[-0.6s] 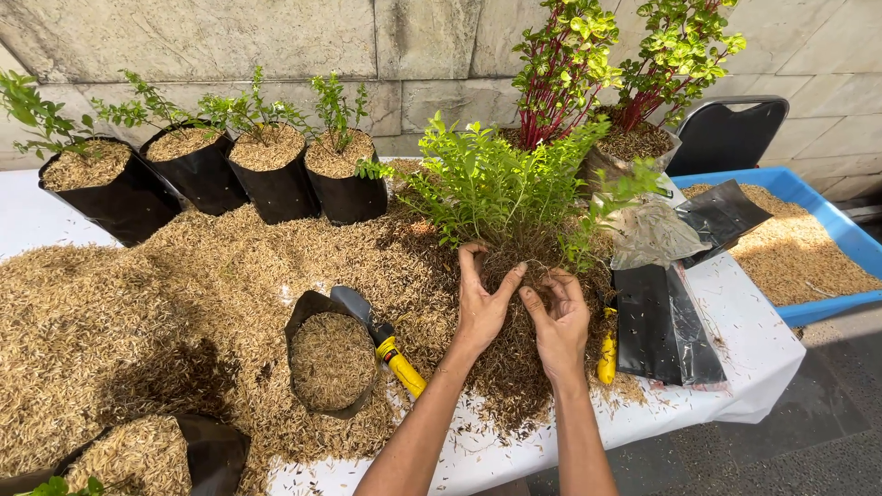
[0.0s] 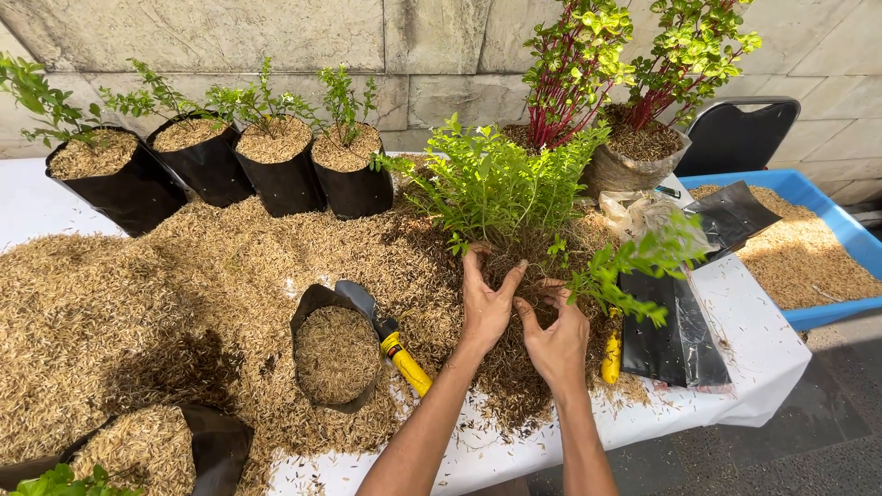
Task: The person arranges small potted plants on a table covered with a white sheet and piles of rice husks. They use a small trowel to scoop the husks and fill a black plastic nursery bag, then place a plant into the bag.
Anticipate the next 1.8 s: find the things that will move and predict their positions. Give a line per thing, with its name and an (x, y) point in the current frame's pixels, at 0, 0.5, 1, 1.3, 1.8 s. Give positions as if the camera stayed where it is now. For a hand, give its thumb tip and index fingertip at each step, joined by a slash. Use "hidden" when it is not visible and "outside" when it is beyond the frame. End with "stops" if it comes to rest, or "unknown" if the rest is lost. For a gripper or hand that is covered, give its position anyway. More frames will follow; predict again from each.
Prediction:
right hand: (517, 303)/(535, 289) (526, 302)/(535, 286) (529, 296)/(537, 286) (543, 289)/(549, 282) (533, 305)/(539, 296)

